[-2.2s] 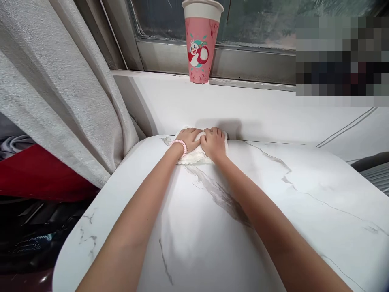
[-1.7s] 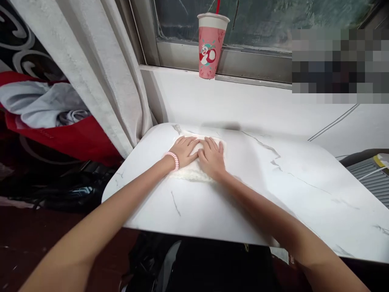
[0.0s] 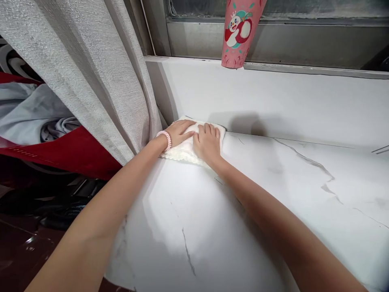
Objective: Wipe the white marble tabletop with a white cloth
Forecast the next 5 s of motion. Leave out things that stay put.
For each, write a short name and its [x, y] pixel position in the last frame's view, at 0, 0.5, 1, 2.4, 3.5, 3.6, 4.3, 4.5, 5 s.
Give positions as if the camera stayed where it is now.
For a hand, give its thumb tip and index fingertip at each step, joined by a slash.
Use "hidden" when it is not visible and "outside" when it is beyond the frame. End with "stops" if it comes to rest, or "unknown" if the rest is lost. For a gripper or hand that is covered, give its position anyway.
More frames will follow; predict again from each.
white cloth with scalloped edge: [193, 142] [179, 144] [164, 190] [209, 157] [240, 157] [240, 163] outside outside [306, 207]
left hand: [193, 132]/[196, 124] [178, 135]/[180, 127] [160, 180]/[163, 163] [210, 144]/[209, 136] [241, 147]/[237, 138] [243, 153]/[238, 142] outside/[302, 241] [349, 291]/[315, 233] [311, 189]/[294, 168]
right hand: [197, 133]/[197, 127] [182, 137]/[183, 130] [164, 183]/[169, 165] [213, 150]/[211, 139] [247, 152]/[242, 140] [250, 158]/[244, 145] outside/[323, 268] outside/[350, 264] [317, 198]/[299, 175]

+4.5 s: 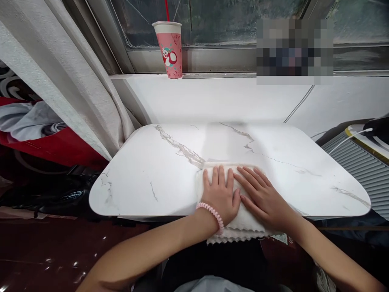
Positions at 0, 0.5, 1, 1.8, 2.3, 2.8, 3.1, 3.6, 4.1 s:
white cloth with scalloped edge: [236, 203] [233, 159] [223, 132] [241, 136] [250, 171] [269, 198] [300, 204] [283, 164] [264, 136]
left hand: [239, 189]/[230, 169] [232, 147]/[227, 138] [224, 122]/[223, 118] [245, 126]/[241, 121] [255, 161]/[248, 149] [273, 188]/[263, 168] [309, 202]/[293, 174] [288, 157]/[276, 144] [269, 126]/[264, 120]
right hand: [240, 195]/[232, 171] [234, 151]/[228, 141] [227, 125]/[224, 119] [246, 130]/[243, 123] [256, 165]/[250, 153] [275, 191]/[266, 169] [307, 198]/[295, 173] [286, 156]/[277, 146] [268, 127]/[263, 120]

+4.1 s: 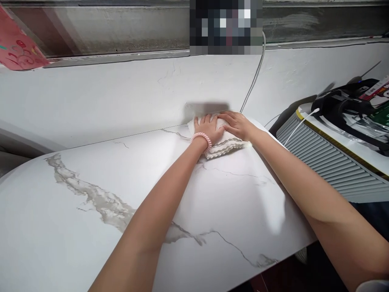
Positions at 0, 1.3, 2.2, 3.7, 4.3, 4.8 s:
white cloth with scalloped edge: [220, 136] [276, 183] [270, 160] [275, 175] [278, 211] [241, 175]
left hand: [222, 125]/[217, 116] [280, 175]/[262, 152] [274, 153]/[263, 137] [280, 167]/[265, 149] [286, 205]/[270, 175] [246, 166]/[237, 148]
right hand: [221, 125]/[216, 116] [280, 178]/[266, 154] [270, 143]/[260, 133] [278, 162]/[269, 146] [282, 193]/[273, 171] [244, 158]/[238, 146]

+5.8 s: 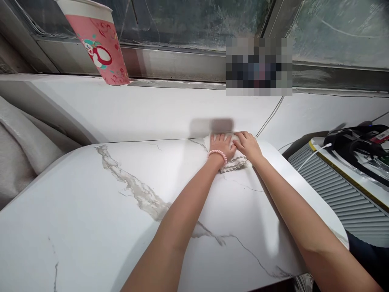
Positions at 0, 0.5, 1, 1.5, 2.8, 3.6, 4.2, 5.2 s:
white cloth with scalloped edge: [231, 152] [218, 164] [223, 241] [200, 259] [183, 151] [161, 209] [114, 281] [142, 156]
left hand: [234, 143]/[230, 137] [222, 158]/[218, 148] [228, 231]/[223, 200] [200, 245]/[203, 208] [181, 143]/[184, 136] [158, 204]/[163, 182] [116, 268]/[133, 224] [140, 147]/[145, 138]
right hand: [234, 140]/[232, 135] [223, 154]/[222, 145] [229, 220]/[226, 195] [204, 233]/[199, 202] [185, 140]/[187, 136] [164, 198]/[168, 179] [120, 263]/[128, 224] [143, 148]/[146, 142]

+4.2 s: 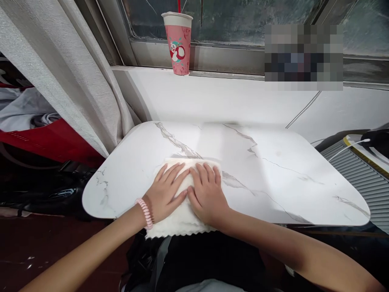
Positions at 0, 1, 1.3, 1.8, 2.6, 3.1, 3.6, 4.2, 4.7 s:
white cloth with scalloped edge: [185, 197] [186, 133] [181, 131] [153, 135] [141, 208] [171, 146] [185, 129] [190, 140] [206, 196]
left hand: [187, 189]/[192, 171] [186, 126]/[188, 120] [180, 123]/[182, 118] [151, 129]/[154, 124] [136, 197]/[140, 178] [169, 139]/[169, 132] [184, 122]/[183, 118] [188, 134]/[189, 127] [206, 187]/[202, 169]
right hand: [190, 187]/[189, 170] [189, 126]/[190, 122] [182, 123]/[184, 120] [153, 129]/[157, 123] [141, 198]/[142, 177] [173, 138]/[169, 132] [187, 122]/[183, 117] [192, 135]/[190, 127] [210, 188]/[204, 171]

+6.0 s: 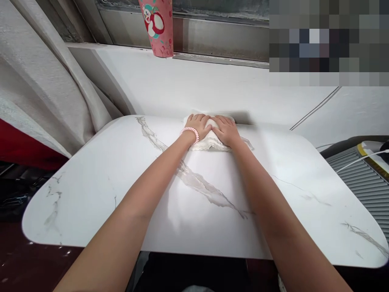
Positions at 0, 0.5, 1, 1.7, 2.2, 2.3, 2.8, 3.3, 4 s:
white cloth with scalloped edge: [210, 133] [214, 181] [237, 225] [232, 140] [246, 175] [252, 194] [289, 215] [260, 147] [256, 170]
left hand: [210, 126]/[209, 118] [215, 172]/[213, 155] [240, 214]/[232, 184] [233, 133]/[232, 125] [248, 168]/[241, 153] [258, 188]/[250, 166] [305, 223]/[281, 182] [263, 141]/[260, 133] [257, 166]/[256, 150]
right hand: [213, 127]/[210, 119] [219, 175]/[216, 158] [241, 214]/[233, 186] [237, 133]/[234, 125] [253, 169]/[245, 154] [262, 187]/[252, 166] [296, 201]/[282, 180] [266, 140]/[261, 133] [260, 161]/[254, 148]

